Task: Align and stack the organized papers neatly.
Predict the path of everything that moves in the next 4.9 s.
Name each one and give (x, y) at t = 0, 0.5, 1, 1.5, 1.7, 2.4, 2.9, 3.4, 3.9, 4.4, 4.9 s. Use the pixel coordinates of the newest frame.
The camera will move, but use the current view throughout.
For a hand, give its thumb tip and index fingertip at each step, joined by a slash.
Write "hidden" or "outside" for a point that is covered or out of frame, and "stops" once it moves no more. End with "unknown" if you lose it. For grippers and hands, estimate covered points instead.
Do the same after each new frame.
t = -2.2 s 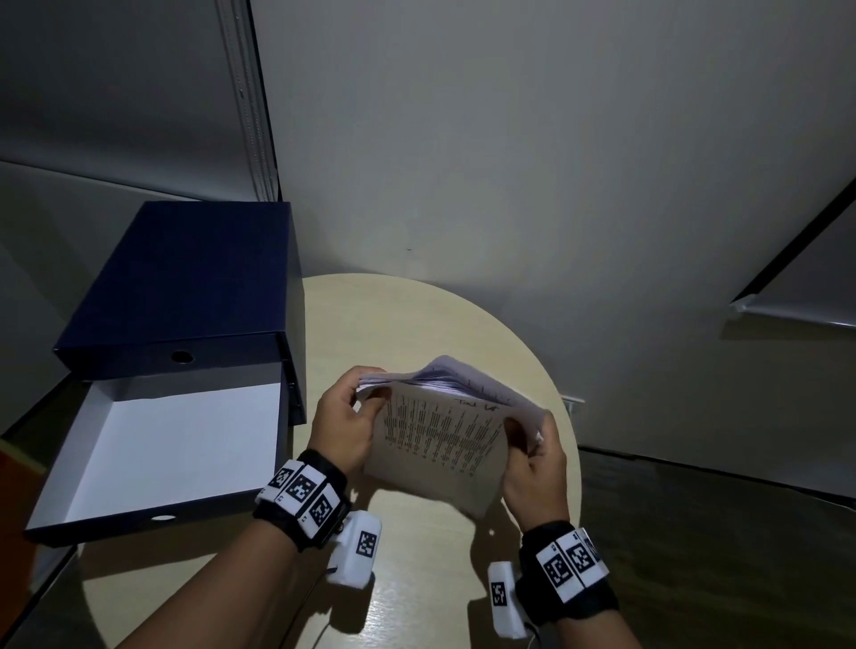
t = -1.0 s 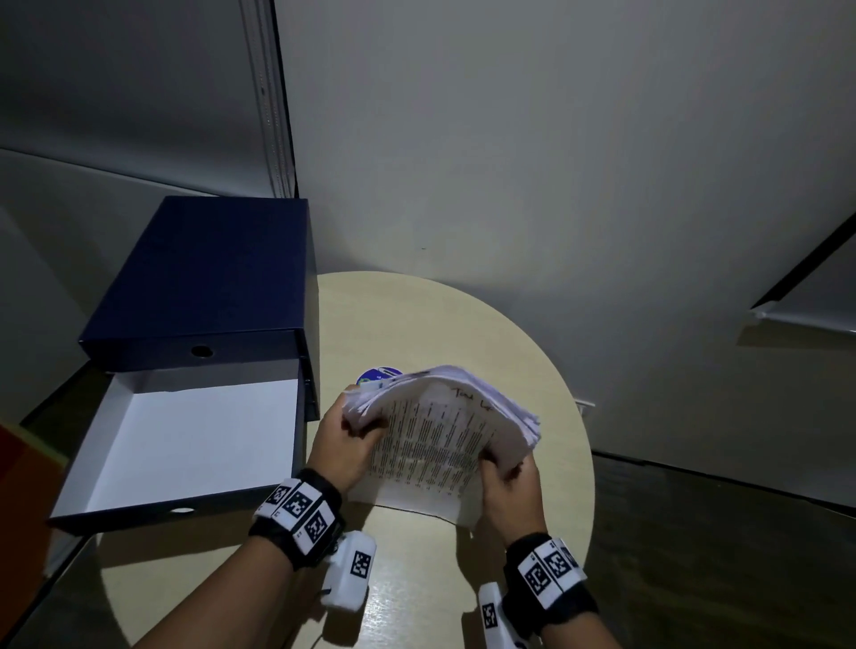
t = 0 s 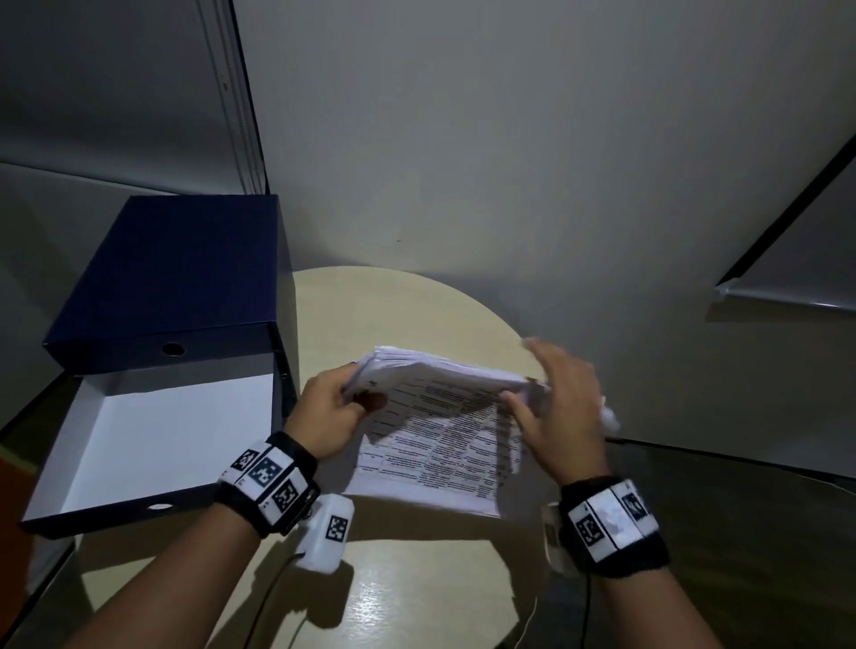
stack of printed white papers: (448, 428) (460, 432) (444, 485) (442, 479) (442, 476) (438, 458) (441, 458) (444, 457) (444, 458) (437, 475) (437, 469)
left hand: (386, 400)/(390, 369) (368, 442)/(367, 404) (345, 470)/(350, 462) (332, 469)/(349, 449) (333, 469)/(347, 445) (358, 420)/(353, 419) (341, 414)/(352, 413) (342, 415)/(355, 420) (354, 430)/(346, 403) (336, 460)/(344, 448) (336, 467)/(342, 451)
right hand: (507, 396)/(525, 346) (537, 468)/(538, 445) (545, 509)/(535, 470) (538, 514)/(538, 472) (547, 514)/(537, 460) (529, 452)/(545, 439) (541, 442)/(540, 443) (549, 449)/(546, 438) (540, 472)/(563, 436) (533, 485)/(533, 452) (541, 509)/(532, 464)

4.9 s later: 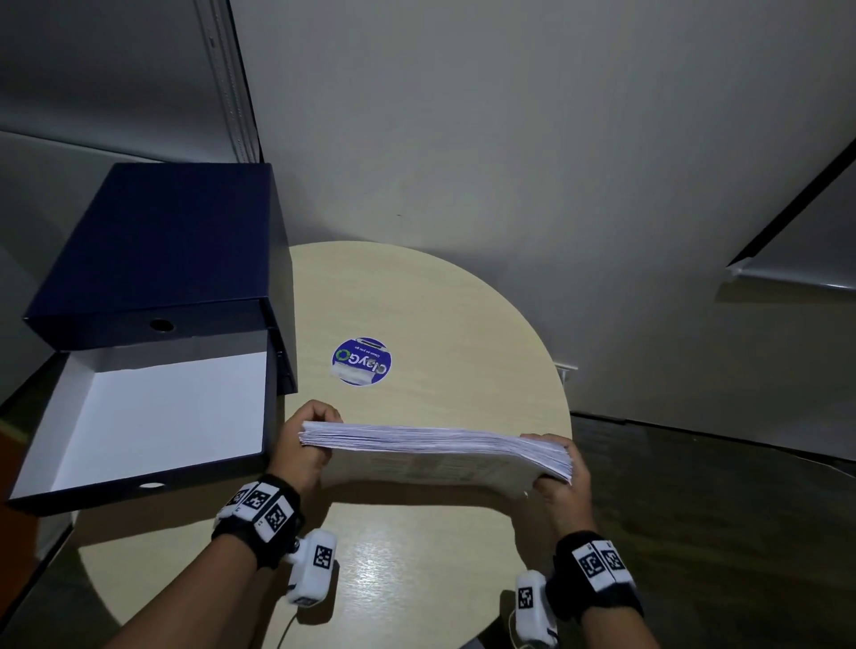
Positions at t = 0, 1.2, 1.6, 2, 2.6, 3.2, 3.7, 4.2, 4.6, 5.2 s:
stack of printed white papers: (435, 451) (424, 422) (431, 412) (418, 398) (411, 402) (410, 402) (409, 397) (420, 397) (440, 418) (459, 443)
left hand: (331, 447)/(337, 432) (382, 365)/(408, 352) (376, 375)/(370, 349) (365, 364)/(355, 344) (352, 343)/(329, 303) (324, 332)/(336, 298) (350, 364)/(342, 310) (354, 350)/(363, 341) (424, 350)/(450, 329) (365, 391)/(352, 364)
right hand: (540, 492)/(532, 447) (421, 432)/(433, 343) (495, 379)/(483, 368) (474, 409)/(478, 385) (471, 397)/(501, 355) (499, 356)/(489, 353) (482, 385)/(488, 350) (494, 376)/(495, 362) (467, 366)/(463, 335) (553, 419)/(560, 400)

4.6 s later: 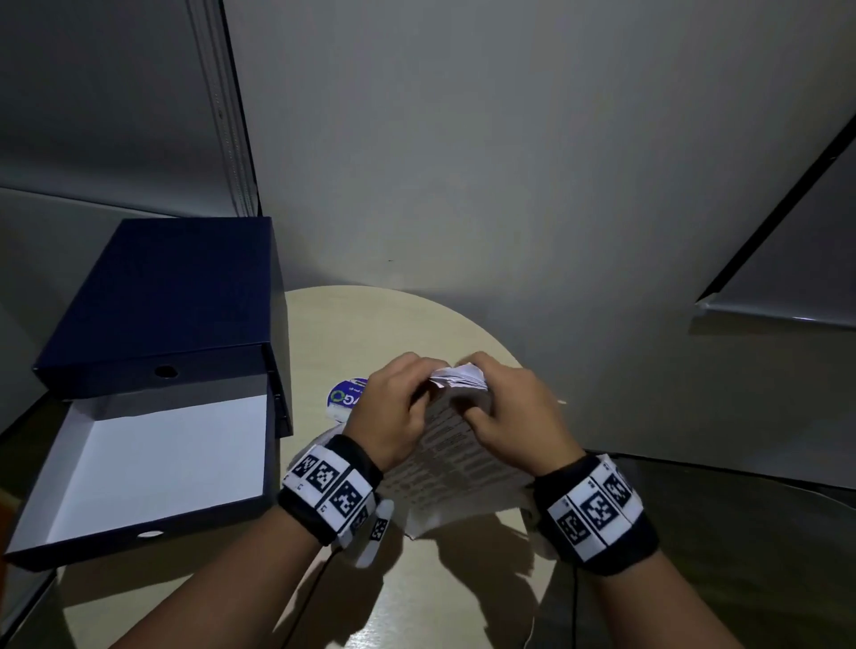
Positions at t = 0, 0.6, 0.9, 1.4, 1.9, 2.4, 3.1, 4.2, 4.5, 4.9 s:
stack of printed white papers: (439, 452) (457, 478) (441, 463) (433, 478) (429, 477) (427, 476) (430, 500) (428, 482) (457, 438) (447, 444)
left hand: (422, 388)/(445, 368) (365, 429)/(352, 404) (350, 452)/(341, 430) (351, 461)/(341, 444) (335, 437)/(339, 441) (340, 483)/(346, 456) (326, 491)/(347, 455) (332, 482)/(340, 450) (434, 423)/(408, 367) (398, 394)/(393, 365)
right hand: (462, 402)/(457, 373) (544, 450)/(549, 432) (518, 474)/(527, 455) (521, 484)/(530, 466) (542, 462)/(531, 459) (516, 488)/(523, 464) (522, 515)/(520, 481) (514, 480)/(518, 464) (517, 407)/(490, 387) (509, 394)/(560, 359)

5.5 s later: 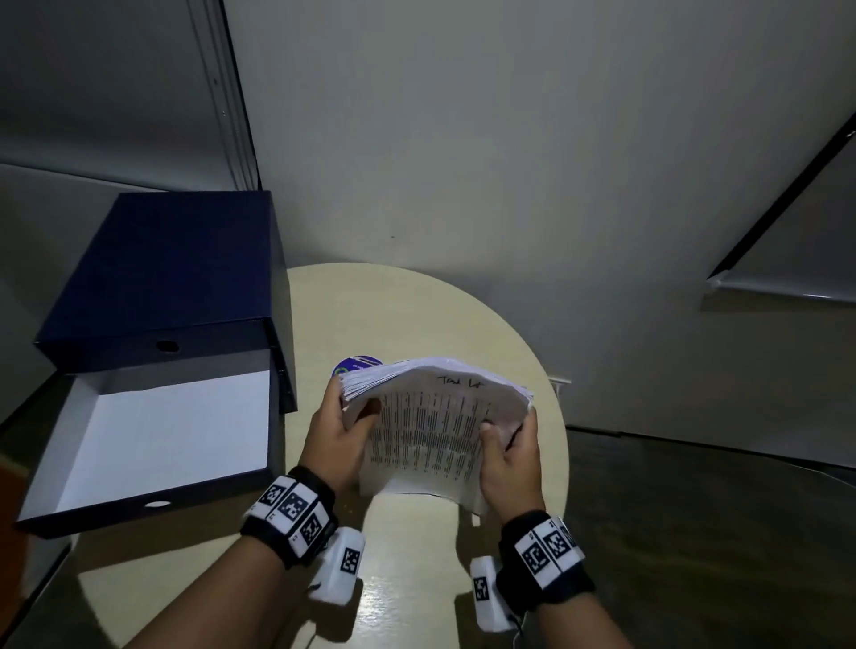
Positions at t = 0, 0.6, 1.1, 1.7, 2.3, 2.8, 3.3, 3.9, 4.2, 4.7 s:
left hand: (377, 408)/(373, 374) (374, 367)/(368, 351) (385, 377)/(374, 347) (376, 401)/(360, 370) (379, 428)/(377, 390) (352, 428)/(363, 383) (367, 416)/(370, 389) (370, 396)/(368, 380) (372, 388)/(371, 373) (371, 397)/(374, 376)
right hand: (486, 426)/(496, 399) (500, 370)/(510, 363) (489, 390)/(506, 365) (482, 415)/(499, 390) (490, 441)/(498, 408) (489, 444)/(498, 394) (478, 430)/(489, 398) (492, 386)/(520, 348) (320, 424)/(355, 346) (431, 416)/(445, 354)

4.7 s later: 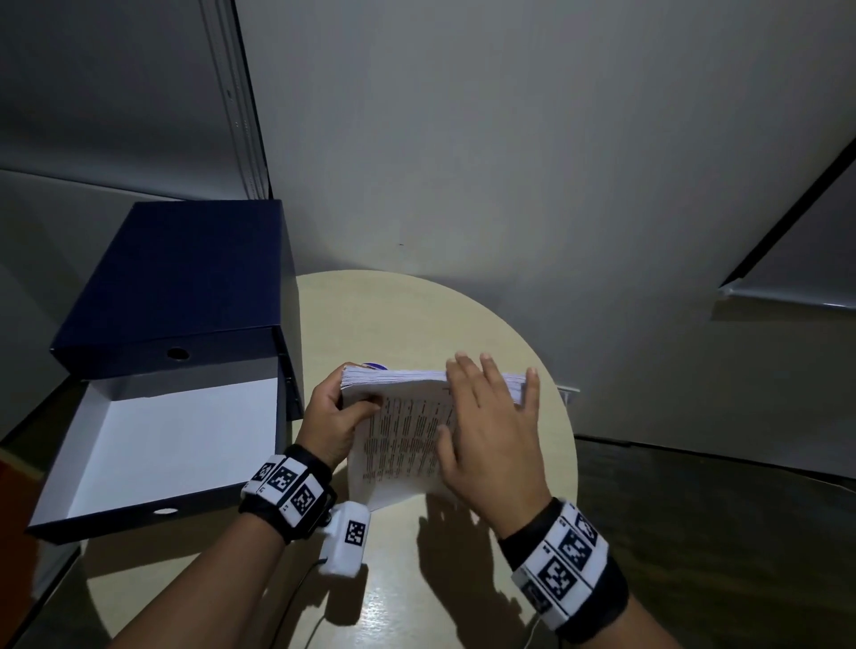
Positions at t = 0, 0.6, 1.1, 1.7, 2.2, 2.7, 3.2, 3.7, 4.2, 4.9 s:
stack of printed white papers: (425, 428) (462, 435) (455, 446) (436, 461) (435, 462) (433, 459) (456, 406) (442, 408) (429, 435) (429, 436)
left hand: (378, 407)/(382, 386) (394, 436)/(385, 424) (360, 419)/(356, 407) (351, 432)/(343, 423) (336, 414)/(342, 420) (346, 442)/(334, 416) (414, 360)/(419, 340) (379, 377)/(374, 346) (372, 423)/(367, 384) (369, 407)/(366, 378)
right hand: (438, 427)/(452, 364) (523, 392)/(524, 389) (543, 445)/(544, 427) (518, 458)/(530, 445) (538, 446)/(535, 447) (529, 468)/(524, 452) (489, 342)/(484, 292) (499, 393)/(514, 365) (496, 436)/(518, 402) (499, 423)/(508, 401)

